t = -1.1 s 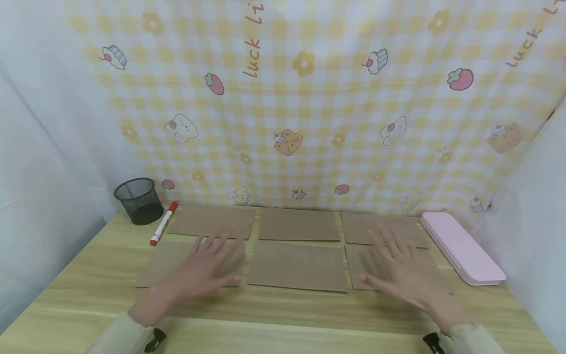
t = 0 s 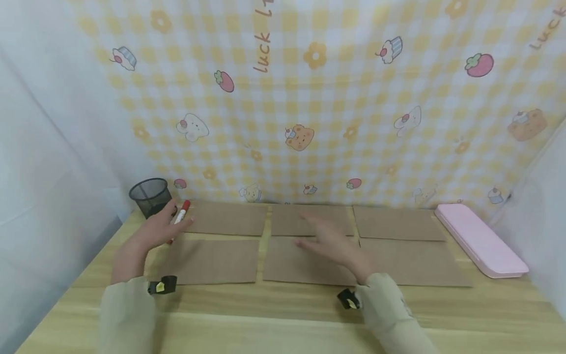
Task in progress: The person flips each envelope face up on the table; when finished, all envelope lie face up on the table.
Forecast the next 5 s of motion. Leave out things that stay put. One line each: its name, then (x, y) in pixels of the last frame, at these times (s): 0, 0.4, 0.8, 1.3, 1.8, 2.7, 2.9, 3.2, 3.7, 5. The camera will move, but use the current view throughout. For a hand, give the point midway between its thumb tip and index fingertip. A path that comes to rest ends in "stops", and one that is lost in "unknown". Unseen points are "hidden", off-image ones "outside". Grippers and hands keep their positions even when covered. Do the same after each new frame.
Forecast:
brown paper envelope: (225, 219) (225, 219) (225, 219) (228, 218) (226, 217) (224, 209) (222, 208) (225, 205) (226, 203) (231, 212)
left hand: (183, 209) (194, 216) (199, 218) (200, 223) (192, 232) (176, 214) (181, 213) (183, 202) (188, 203) (195, 216)
right hand: (294, 228) (256, 225) (244, 224) (251, 234) (254, 221) (259, 205) (258, 208) (257, 203) (260, 197) (252, 219)

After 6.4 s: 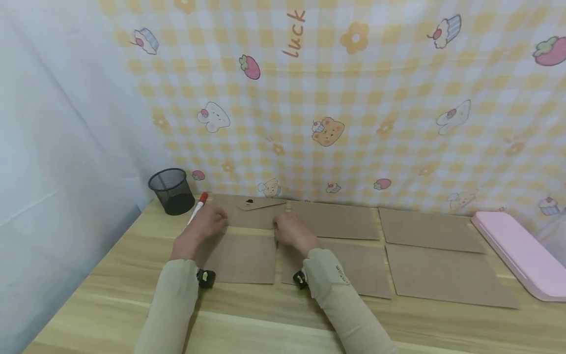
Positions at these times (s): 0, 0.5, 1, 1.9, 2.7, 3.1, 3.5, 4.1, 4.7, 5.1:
brown paper envelope: (233, 259) (233, 259) (233, 259) (219, 255) (224, 243) (225, 241) (227, 238) (226, 226) (224, 241) (228, 244)
left hand: (221, 220) (208, 222) (200, 260) (175, 274) (172, 245) (165, 245) (174, 243) (174, 230) (173, 236) (182, 240)
right hand: (274, 233) (267, 218) (259, 265) (257, 264) (269, 236) (273, 240) (269, 236) (262, 229) (261, 245) (264, 249)

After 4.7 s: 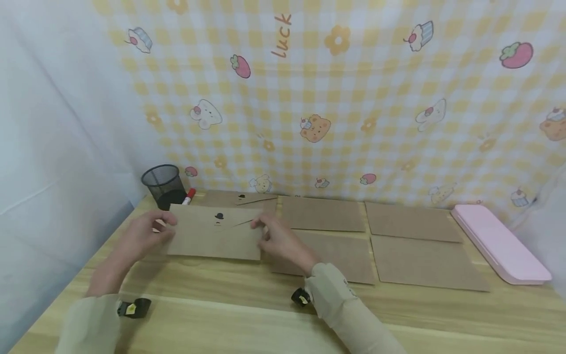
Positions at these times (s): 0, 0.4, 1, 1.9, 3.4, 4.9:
brown paper envelope: (217, 233) (221, 236) (222, 246) (225, 248) (217, 245) (217, 245)
left hand: (167, 230) (176, 233) (178, 245) (181, 248) (298, 221) (277, 203)
right hand: (252, 237) (255, 241) (250, 263) (252, 264) (353, 229) (367, 202)

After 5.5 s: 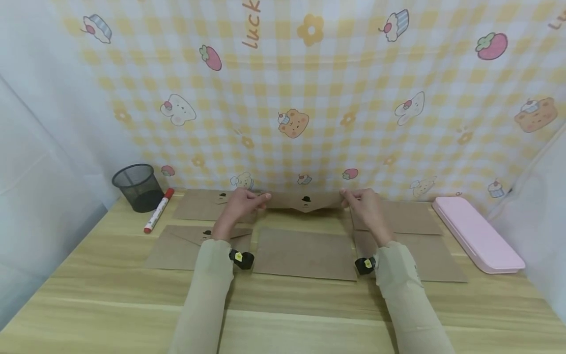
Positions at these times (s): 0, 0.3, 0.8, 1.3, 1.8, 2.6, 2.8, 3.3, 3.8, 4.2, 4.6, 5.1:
left hand: (263, 203) (262, 201) (263, 194) (262, 192) (261, 190) (274, 196) (275, 197) (278, 202) (274, 213) stops
right hand: (340, 199) (340, 199) (341, 190) (340, 192) (334, 198) (330, 208) (330, 211) (332, 217) stops

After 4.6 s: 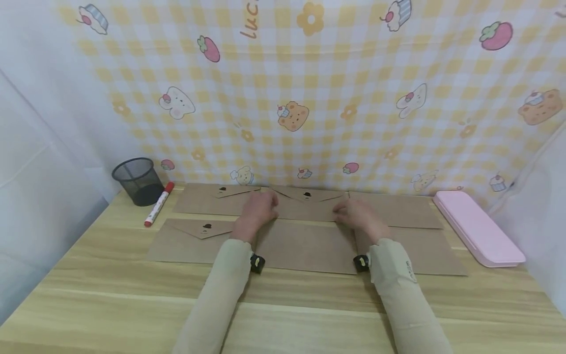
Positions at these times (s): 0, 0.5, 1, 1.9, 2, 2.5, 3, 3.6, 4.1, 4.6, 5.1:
brown paper envelope: (306, 246) (306, 246) (306, 246) (306, 248) (306, 249) (306, 245) (307, 238) (307, 232) (307, 229) (307, 221) (307, 226)
left hand: (272, 210) (274, 210) (272, 206) (269, 258) (268, 257) (267, 257) (264, 245) (254, 227) (258, 227) (261, 222) (261, 223)
right hand: (332, 214) (331, 215) (340, 204) (344, 268) (344, 270) (345, 261) (348, 245) (355, 237) (351, 234) (353, 228) (347, 232)

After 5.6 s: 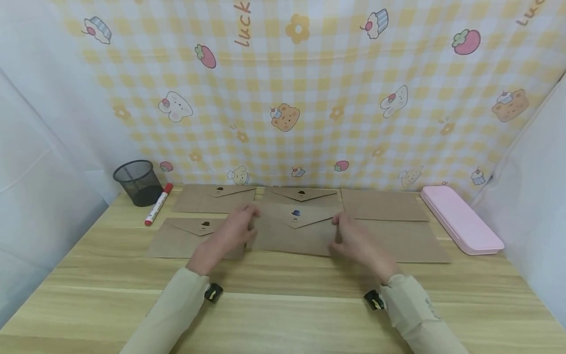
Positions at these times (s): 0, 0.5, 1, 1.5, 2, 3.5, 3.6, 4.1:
brown paper envelope: (296, 228) (295, 233) (296, 235) (298, 237) (299, 238) (288, 238) stops
left hand: (253, 225) (257, 234) (259, 236) (261, 240) (262, 240) (363, 216) (364, 215) (353, 217)
right hand: (329, 235) (324, 240) (325, 241) (328, 242) (329, 242) (428, 227) (426, 224) (422, 212)

